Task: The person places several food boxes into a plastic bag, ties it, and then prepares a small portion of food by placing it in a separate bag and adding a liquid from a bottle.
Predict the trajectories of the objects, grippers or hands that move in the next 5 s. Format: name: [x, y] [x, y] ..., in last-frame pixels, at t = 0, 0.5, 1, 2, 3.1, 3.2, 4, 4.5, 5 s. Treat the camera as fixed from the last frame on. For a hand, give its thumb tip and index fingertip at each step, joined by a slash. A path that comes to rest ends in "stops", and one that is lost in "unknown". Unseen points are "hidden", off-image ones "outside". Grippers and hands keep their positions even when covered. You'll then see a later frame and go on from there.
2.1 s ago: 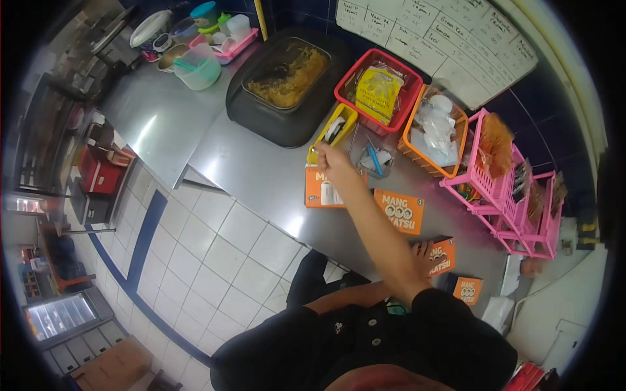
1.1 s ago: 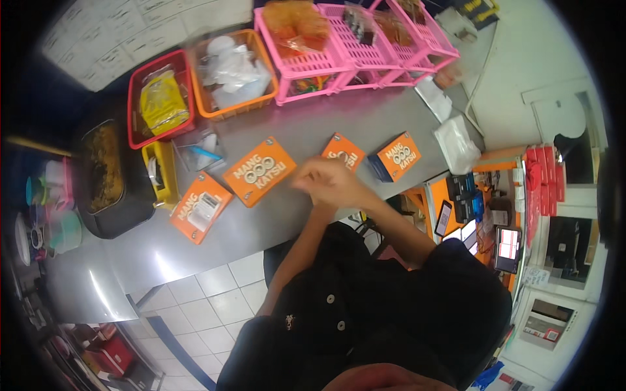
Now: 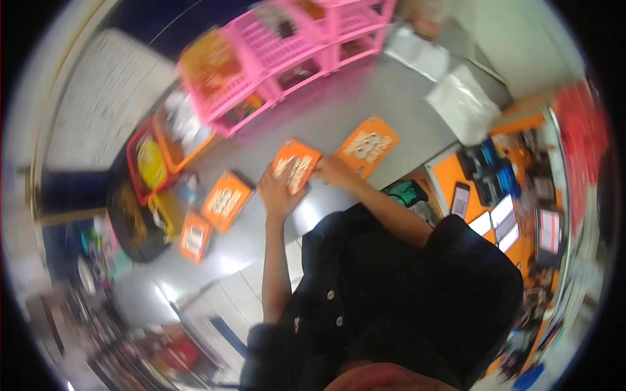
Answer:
orange Mang Katsu box: [295, 164] [292, 170] [378, 146] stops
clear plastic carrier bag: hidden [468, 101] [462, 100] [476, 93] [518, 54] [520, 64] [302, 307] [310, 239] [354, 235]
left hand: [304, 188]/[295, 161] [296, 193]/[282, 163] [372, 172]/[373, 135] [376, 167]/[376, 132] [380, 159]/[369, 123] [378, 157]/[365, 124] [316, 242]/[325, 215] [251, 310]/[251, 307] [315, 272]/[317, 247]
right hand: [309, 175]/[312, 173] [322, 176]/[328, 172] [467, 108]/[468, 108] [488, 77]/[491, 73] [548, 45]/[550, 33] [549, 51]/[552, 40] [367, 236]/[363, 218] [391, 219]/[390, 216] [431, 221]/[426, 212]

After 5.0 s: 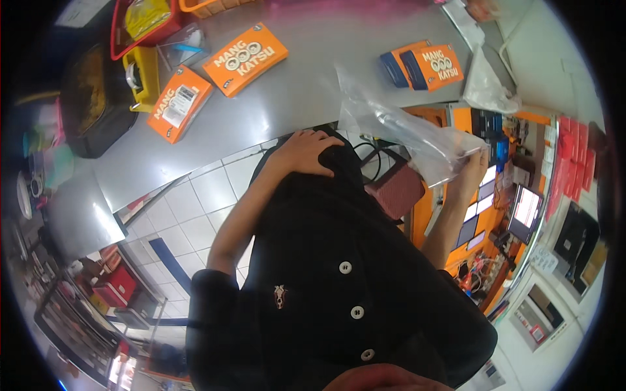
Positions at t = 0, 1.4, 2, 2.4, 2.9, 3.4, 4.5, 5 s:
clear plastic carrier bag: [406, 132] [374, 117] [360, 96] [304, 162] [374, 134] [428, 137] [448, 119] [313, 112]
left hand: [330, 172]/[339, 142] [273, 230]/[268, 232] outside [177, 270]/[208, 218] [378, 96]/[378, 94] [403, 88]/[390, 86] [453, 92]/[444, 86] [308, 157]/[255, 119]
right hand: [476, 145]/[473, 136] [426, 88]/[421, 83] [389, 69]/[387, 57] [313, 102]/[302, 92] [396, 119]/[395, 125] [457, 156]/[455, 157] [435, 115]/[425, 109] [323, 73]/[320, 38]

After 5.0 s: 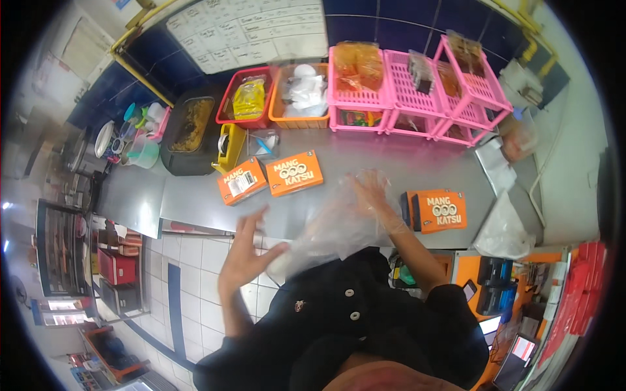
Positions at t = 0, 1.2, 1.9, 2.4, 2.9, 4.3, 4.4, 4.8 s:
clear plastic carrier bag: [333, 230] [343, 175] [343, 175] [343, 174] [341, 174] [359, 184] [357, 183] [342, 185]
small clear plastic wrapper: [305, 90] [305, 68] [301, 79] [308, 75] [310, 57] [224, 173] [241, 181] hidden
left hand: [286, 243]/[268, 208] [337, 166]/[343, 173] [341, 165]/[346, 173] [341, 165]/[345, 173] [335, 162]/[340, 169] [314, 172]/[321, 175] [307, 172]/[312, 174] [305, 175]/[314, 179]
right hand: [352, 201]/[357, 172] [311, 55]/[314, 53] [315, 85]/[318, 84] [318, 58]/[321, 60] [327, 39]/[324, 36] [270, 231]/[265, 210] [275, 219]/[275, 212] [307, 88]/[298, 73]

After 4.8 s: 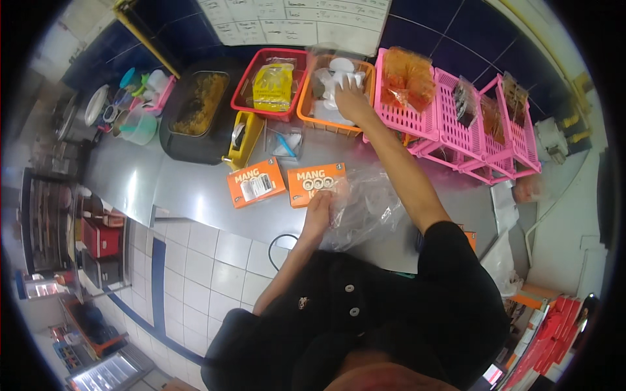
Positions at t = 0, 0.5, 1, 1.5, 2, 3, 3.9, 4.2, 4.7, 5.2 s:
orange Mang Katsu box: [454, 243] [454, 243] [454, 243] [454, 243] [450, 232] [365, 209] [380, 223] stops
orange Mang Katsu box: [428, 234] [428, 234] [428, 234] [428, 234] [428, 234] [428, 234] [438, 230] [448, 225] [373, 221] [411, 223]
clear plastic carrier bag: [362, 205] [358, 216] [368, 224] [373, 231] [373, 229] [369, 227] [378, 235] [376, 233] [371, 230] [392, 237]
left hand: [324, 189]/[332, 194] [318, 185]/[312, 182] [332, 193]/[339, 201] [347, 229]/[339, 200] [332, 209]/[339, 189] [334, 212]/[347, 219] [339, 231]/[343, 205] [339, 209]/[346, 210] [334, 225]/[341, 216] [362, 224]/[370, 208]
right hand: [339, 90]/[332, 70] [397, 227]/[401, 225] [356, 230]/[358, 209] [410, 231]/[410, 218] [448, 254]/[464, 218] [352, 225]/[378, 200] [435, 251]/[446, 216] [445, 245]/[444, 225] [365, 224]/[372, 186] [393, 225]/[425, 207]

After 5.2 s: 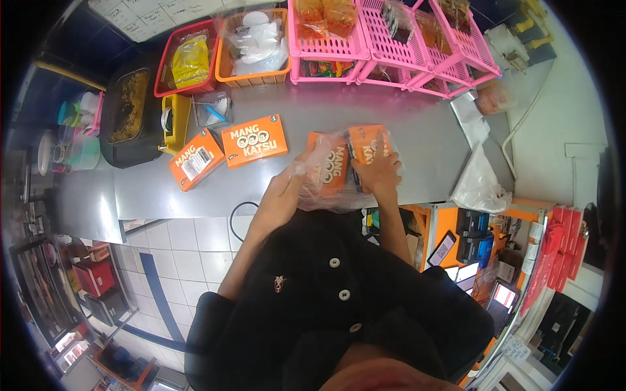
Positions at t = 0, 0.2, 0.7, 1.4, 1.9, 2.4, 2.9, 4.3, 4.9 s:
orange Mang Katsu box: [328, 162] [328, 162] [328, 162] [330, 168] [325, 166] [315, 168] [301, 175] stops
orange Mang Katsu box: [371, 154] [373, 157] [364, 163] [371, 177] [374, 164] [374, 164] [370, 164] [357, 166] [357, 166]
orange Mang Katsu box: [254, 140] [254, 140] [254, 140] [254, 140] [254, 140] [254, 140] [254, 140] [240, 122] [323, 167]
clear plastic carrier bag: [344, 171] [349, 171] [351, 173] [357, 170] [359, 165] [340, 155] [357, 172] [329, 178] [332, 177]
left hand: [304, 164]/[312, 146] [319, 168]/[328, 153] [317, 165]/[323, 152] [284, 129]/[299, 115] [308, 143]/[315, 113] [305, 144]/[313, 118] [314, 156]/[323, 126] [279, 159]/[296, 162] [281, 141]/[295, 120]
right hand: [351, 161]/[383, 134] [358, 166]/[388, 139] [361, 166]/[384, 154] [449, 149]/[455, 134] [454, 140]/[451, 127] [316, 166]/[307, 134] [373, 162]/[372, 136] [256, 137]/[248, 70] [319, 172]/[318, 132]

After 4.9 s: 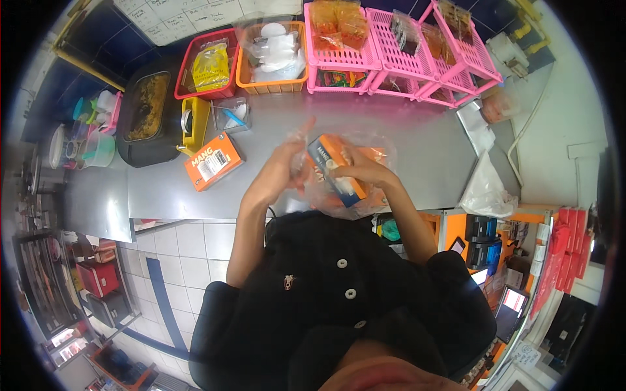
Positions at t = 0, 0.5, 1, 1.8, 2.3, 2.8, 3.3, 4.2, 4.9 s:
orange Mang Katsu box: [337, 169] [368, 173] [378, 183] [372, 175] [378, 175] [377, 172] [376, 170] [376, 170] [379, 179]
orange Mang Katsu box with receipt: [213, 161] [213, 161] [213, 161] [213, 161] [213, 161] [213, 165] [252, 143] [328, 161] [356, 168]
clear plastic carrier bag: [347, 176] [347, 179] [362, 186] [357, 173] [332, 173] [325, 186] [340, 189] [360, 165] [375, 169]
left hand: [300, 141]/[312, 123] [331, 171]/[348, 162] [337, 165]/[349, 141] [351, 168]/[360, 140] [336, 166]/[354, 167] [298, 176]/[308, 172] [275, 169]/[289, 170] [336, 171]/[348, 177] [317, 110]/[325, 137]
right hand: [333, 176]/[331, 139] [355, 187]/[375, 151] [402, 194]/[406, 178] [350, 195]/[351, 187] [351, 179]/[347, 172] [225, 171]/[193, 158] [260, 142]/[247, 137] [336, 184]/[348, 147] [441, 145]/[436, 121]

